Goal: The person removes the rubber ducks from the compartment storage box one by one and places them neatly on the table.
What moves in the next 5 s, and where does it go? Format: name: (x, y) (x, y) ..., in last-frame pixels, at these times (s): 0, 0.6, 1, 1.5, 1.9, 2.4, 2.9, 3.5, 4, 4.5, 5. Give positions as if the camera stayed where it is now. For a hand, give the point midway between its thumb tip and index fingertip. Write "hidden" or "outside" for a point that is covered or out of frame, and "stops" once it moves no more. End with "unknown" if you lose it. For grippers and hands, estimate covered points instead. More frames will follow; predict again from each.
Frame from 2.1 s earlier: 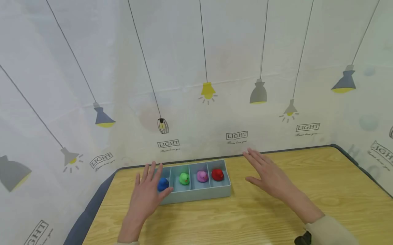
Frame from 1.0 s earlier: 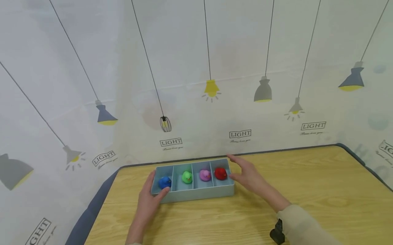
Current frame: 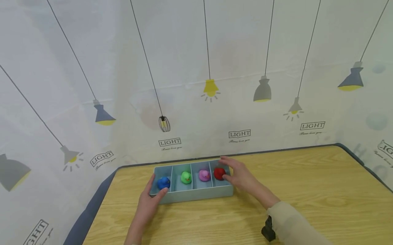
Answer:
red rubber duck: (219, 174) (219, 174) (219, 174) (219, 174) (219, 174) (220, 175) (218, 176) (219, 174) (233, 161) (244, 175) (247, 178)
right hand: (220, 166) (219, 168) (218, 167) (218, 168) (220, 168) (220, 173) (216, 173) (216, 172) (229, 159) (238, 172) (239, 174)

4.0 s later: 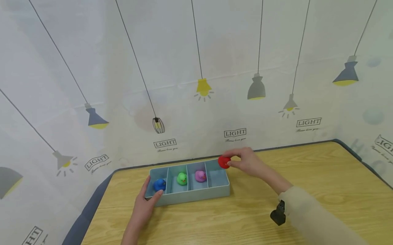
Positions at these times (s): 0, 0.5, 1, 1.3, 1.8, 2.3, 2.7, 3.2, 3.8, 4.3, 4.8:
red rubber duck: (224, 162) (236, 175) stops
right hand: (225, 159) (234, 171) (235, 173) (230, 162) (205, 164) (198, 167) (198, 167) (197, 171) (197, 172) (200, 173) (200, 173)

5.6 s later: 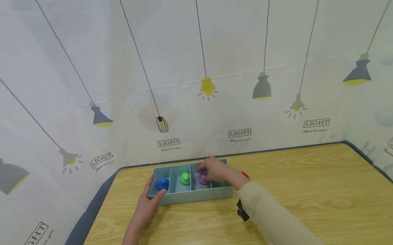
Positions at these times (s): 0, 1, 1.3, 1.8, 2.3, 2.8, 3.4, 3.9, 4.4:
pink rubber duck: (204, 179) (200, 182) (200, 179) (204, 167) (237, 163) (255, 172) (260, 176) stops
right hand: (200, 173) (197, 177) (198, 174) (204, 165) (235, 161) (252, 168) (256, 172) (256, 172) (242, 162)

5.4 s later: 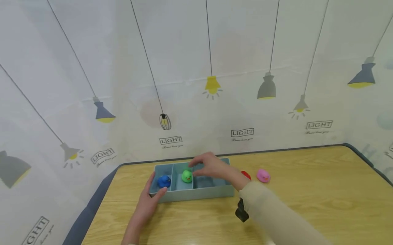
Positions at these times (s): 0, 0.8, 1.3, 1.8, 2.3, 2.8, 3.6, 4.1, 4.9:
green rubber duck: (187, 176) (187, 176) (187, 176) (187, 176) (186, 176) (186, 176) (185, 178) (183, 177) (187, 167)
right hand: (192, 168) (184, 171) (184, 172) (185, 172) (186, 172) (185, 173) (183, 175) (182, 173) (186, 164)

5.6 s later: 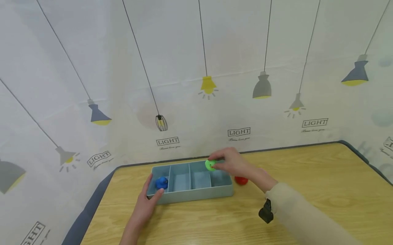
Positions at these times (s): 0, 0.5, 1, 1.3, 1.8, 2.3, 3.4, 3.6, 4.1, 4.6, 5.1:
green rubber duck: (211, 165) (245, 163) (272, 168) (279, 172) stops
right hand: (211, 162) (243, 161) (269, 166) (275, 169) (275, 170) (277, 170) (240, 159) (228, 161) (198, 168) (177, 170) (167, 168)

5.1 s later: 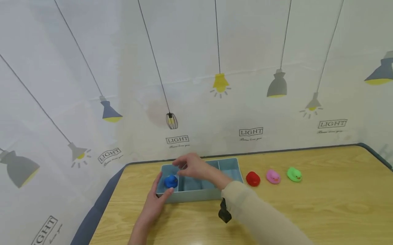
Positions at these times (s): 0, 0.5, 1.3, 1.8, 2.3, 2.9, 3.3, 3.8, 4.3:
blue rubber duck: (171, 182) (171, 182) (171, 182) (171, 182) (171, 182) (169, 182) (168, 183) (169, 181) (171, 173)
right hand: (177, 167) (172, 171) (172, 175) (172, 175) (172, 175) (172, 176) (170, 177) (170, 175) (171, 168)

